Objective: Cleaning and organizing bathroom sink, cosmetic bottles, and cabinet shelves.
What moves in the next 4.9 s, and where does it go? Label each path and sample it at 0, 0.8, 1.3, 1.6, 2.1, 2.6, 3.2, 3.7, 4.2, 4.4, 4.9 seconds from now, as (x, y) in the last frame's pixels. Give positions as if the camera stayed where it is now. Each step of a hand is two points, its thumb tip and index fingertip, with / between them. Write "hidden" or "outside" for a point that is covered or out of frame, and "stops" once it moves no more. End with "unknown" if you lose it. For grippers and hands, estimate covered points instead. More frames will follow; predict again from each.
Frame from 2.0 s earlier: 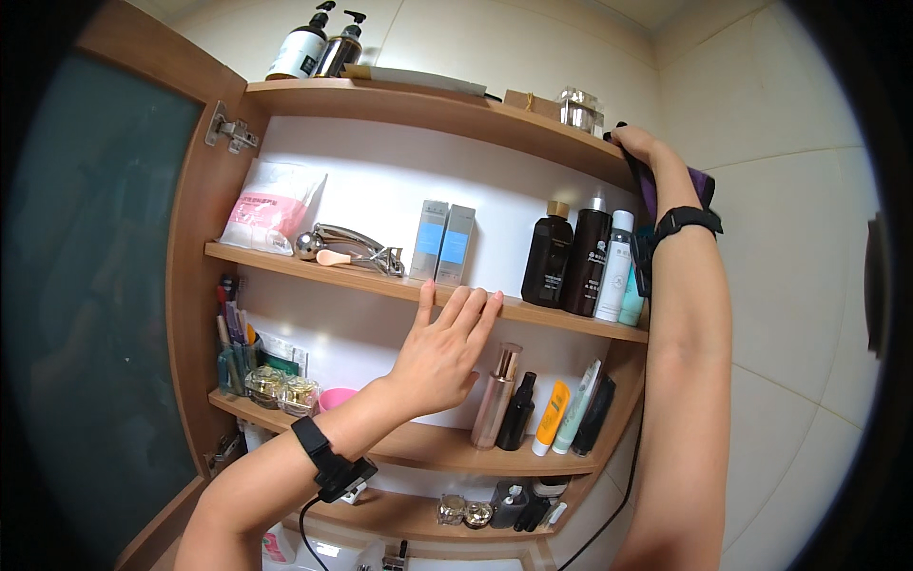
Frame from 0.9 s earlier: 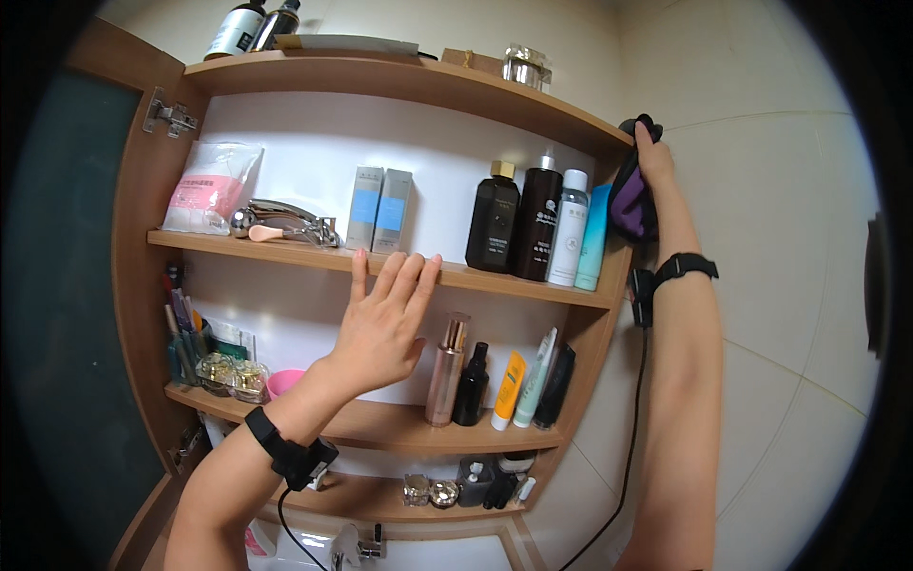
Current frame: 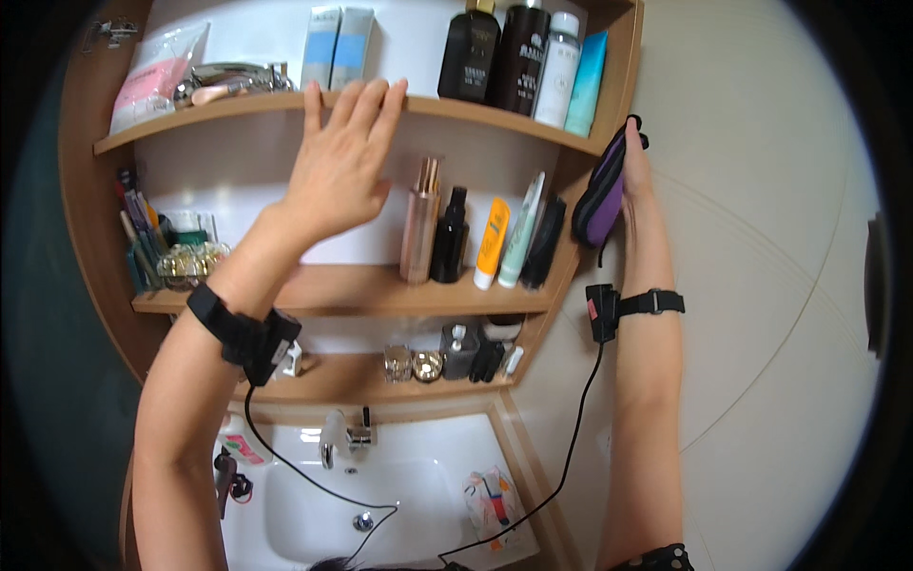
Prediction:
gray and purple cleaning cloth: (601, 197) (512, 405) (408, 409) (316, 434) (340, 416) (354, 414) (385, 538) outside outside outside outside
left hand: (379, 175)/(403, 80) (361, 347)/(374, 267) unknown
right hand: (628, 118)/(602, 131) (544, 353)/(525, 358) (457, 390)/(436, 372) (348, 398)/(324, 390) (334, 409)/(328, 380) (350, 410)/(335, 382) (365, 527)/(364, 523) outside outside/(409, 569) outside/(464, 565) outside/(478, 558)

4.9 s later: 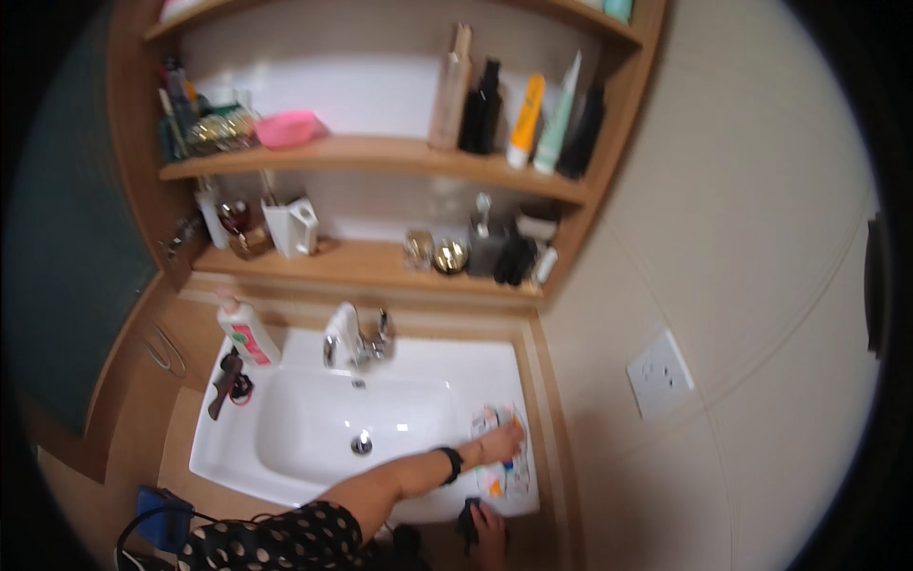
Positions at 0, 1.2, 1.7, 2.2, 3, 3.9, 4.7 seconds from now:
gray and purple cleaning cloth: (472, 522) hidden (475, 520) (475, 525) (506, 479) (445, 365) (497, 376)
red and blue scrub brush: (506, 435) outside hidden hidden hidden hidden hidden
colorful patterned wipes pack: (499, 457) (499, 457) (499, 457) (499, 457) (444, 427) (313, 452) (287, 471)
left hand: (506, 452)/(504, 449) outside outside unknown
right hand: (470, 528)/(472, 504) (473, 524)/(476, 499) (469, 523)/(468, 500) (466, 534)/(471, 509) (473, 499)/(496, 474) (435, 385)/(437, 362) (466, 377)/(475, 360)

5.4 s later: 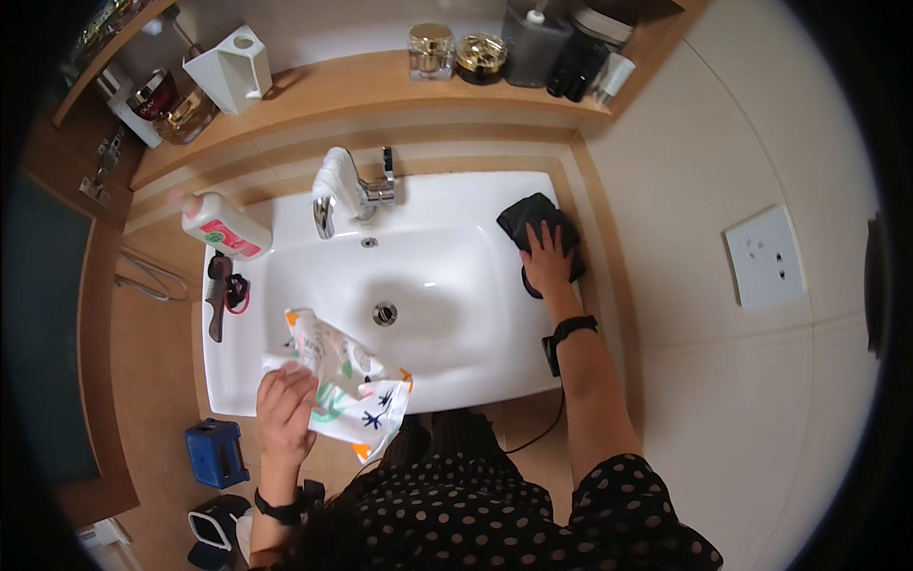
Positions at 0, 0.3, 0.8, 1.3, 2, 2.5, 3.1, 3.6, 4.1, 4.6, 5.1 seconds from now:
gray and purple cleaning cloth: (542, 236) (555, 337) (448, 349) (443, 361) (540, 332) (549, 291) (494, 385) (412, 388) (345, 401) (371, 373) hidden
colorful patterned wipes pack: (342, 384) (341, 390) (316, 409) (323, 417) (448, 365) (479, 322) (548, 279) stops
left hand: (319, 406)/(311, 395) (312, 404)/(306, 395) (285, 418)/(284, 416) (289, 421)/(288, 418) (407, 370)/(424, 358) (443, 328)/(457, 317) (540, 299)/(559, 290) (310, 337)/(310, 315) (259, 302)/(253, 294) (243, 288)/(233, 280) unknown
right hand: (524, 254)/(531, 226) (534, 355)/(542, 325) (444, 370)/(436, 340) (441, 388)/(435, 360) (527, 362)/(532, 335) (534, 313)/(545, 284) (507, 409)/(484, 392) (440, 413)/(402, 396) (385, 405)/(347, 392) (392, 408)/(360, 387) (472, 388)/(451, 383)

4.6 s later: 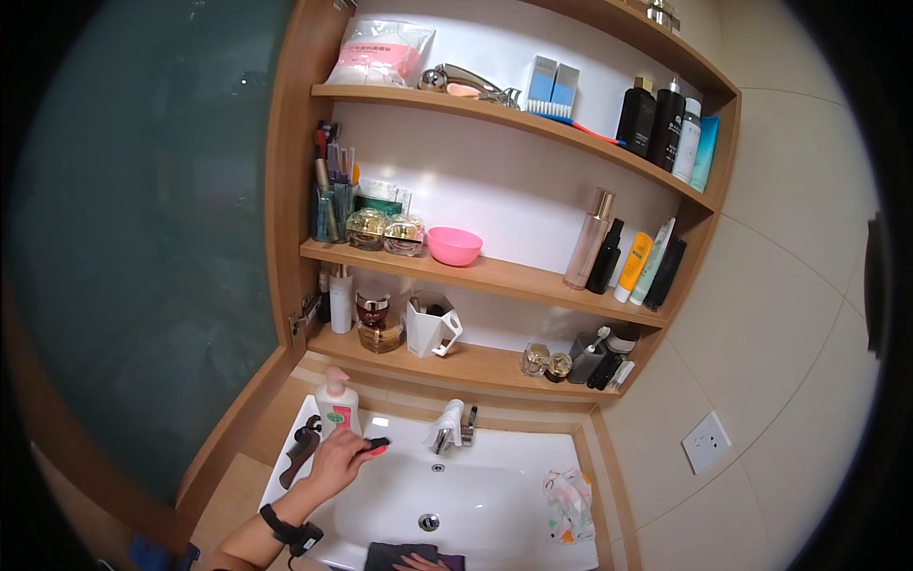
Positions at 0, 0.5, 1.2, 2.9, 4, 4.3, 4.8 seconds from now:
gray and purple cleaning cloth: (411, 558) hidden hidden (362, 559) (359, 554) (364, 553) (368, 552)
red and black hair ties: (374, 448) (469, 54) (427, 66) hidden hidden (426, 69) (426, 69)
black and brown scrunchies: (307, 428) (307, 428) hidden (312, 423) (349, 447) (399, 367) (393, 306)
left hand: (370, 457)/(366, 449) (458, 79)/(451, 60) (435, 60)/(406, 54) (304, 430)/(301, 428) (346, 437)/(348, 422) (385, 395)/(403, 344) (379, 267)/(392, 255)
right hand: outside/(398, 565) outside outside outside/(351, 558) outside/(350, 553) outside/(350, 551) (374, 570)/(358, 546)

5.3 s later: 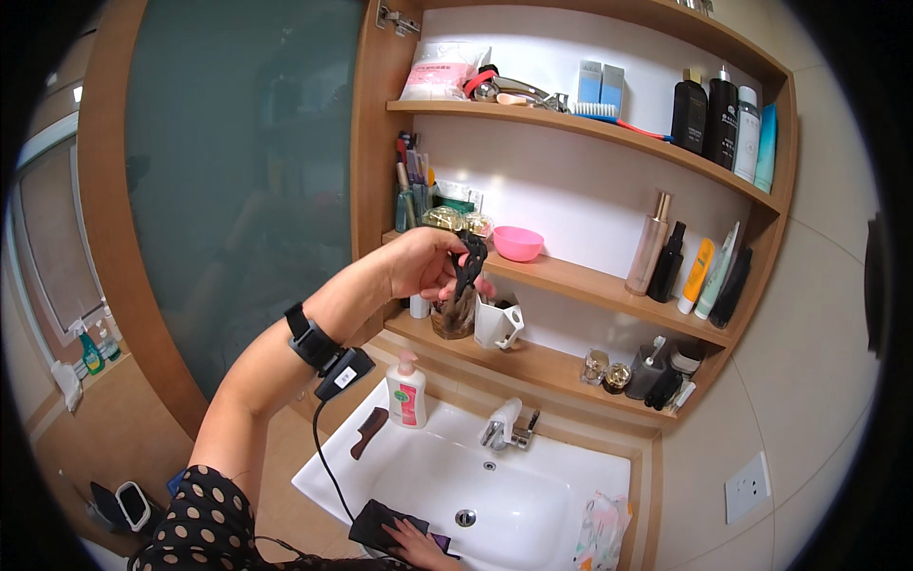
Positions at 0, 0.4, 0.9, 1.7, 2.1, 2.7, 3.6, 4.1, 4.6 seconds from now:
gray and purple cleaning cloth: (392, 530) (391, 532) (390, 534) (389, 530) (358, 511) (374, 467) (400, 451) (469, 442) (464, 435)
black and brown scrunchies: (465, 276) (455, 325) (541, 364) (544, 348) stops
dark brown comb: (368, 431) (368, 431) (369, 431) (370, 430) (369, 436) (370, 377) (384, 362) (377, 364) (367, 373)
left hand: (457, 247)/(464, 266) (480, 295)/(480, 312) (525, 353)/(536, 357) (364, 449)/(363, 434) (361, 453)/(355, 443) (396, 387)/(385, 377) (409, 371)/(400, 372) (400, 373)/(392, 372) (384, 394)/(385, 379)
right hand: (388, 551)/(383, 526) (388, 552)/(383, 527) (383, 551)/(379, 526) (383, 553)/(377, 526) (357, 532)/(348, 508) (354, 485)/(349, 460) (412, 460)/(403, 446) (464, 457)/(472, 440) (465, 454)/(466, 430)

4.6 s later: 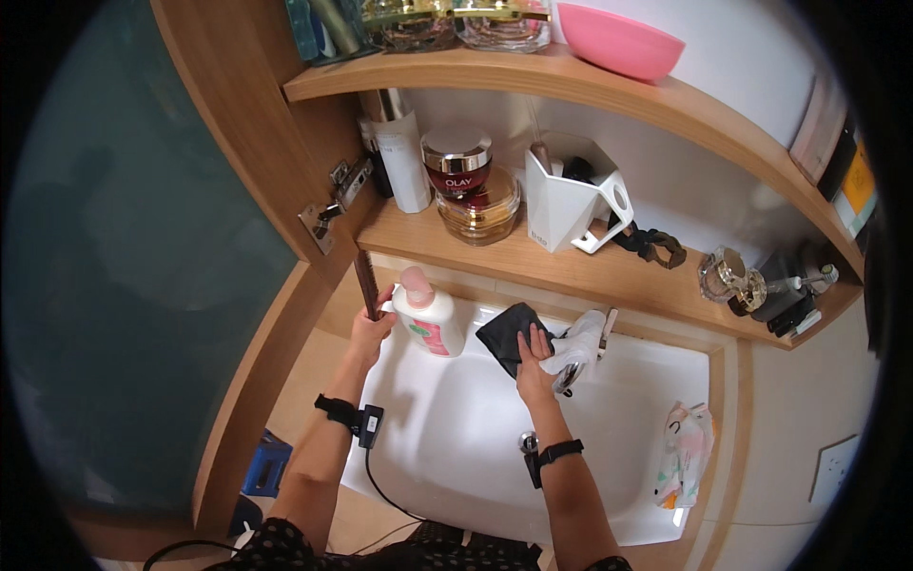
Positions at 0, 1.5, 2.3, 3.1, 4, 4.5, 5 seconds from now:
gray and purple cleaning cloth: (514, 338) (399, 356) (420, 331) (400, 373) (537, 518) (590, 526) (563, 526)
dark brown comb: (368, 287) (291, 375) (280, 402) (284, 400) (371, 276) (376, 259) (359, 342)
white and pink pump soap bottle: (427, 315) (358, 408) (337, 439) (347, 450) (417, 311) (419, 288) (402, 284)
left hand: (397, 317)/(393, 293) (335, 432)/(320, 386) (325, 467)/(313, 415) (331, 472)/(320, 419) (410, 323)/(403, 297) (403, 294)/(401, 280) (367, 362)/(365, 364)
right hand: (519, 363)/(515, 332) (394, 375)/(378, 349) (419, 357)/(403, 332) (398, 399)/(382, 376) (539, 540)/(517, 527) (583, 549)/(574, 527) (563, 548)/(551, 527)

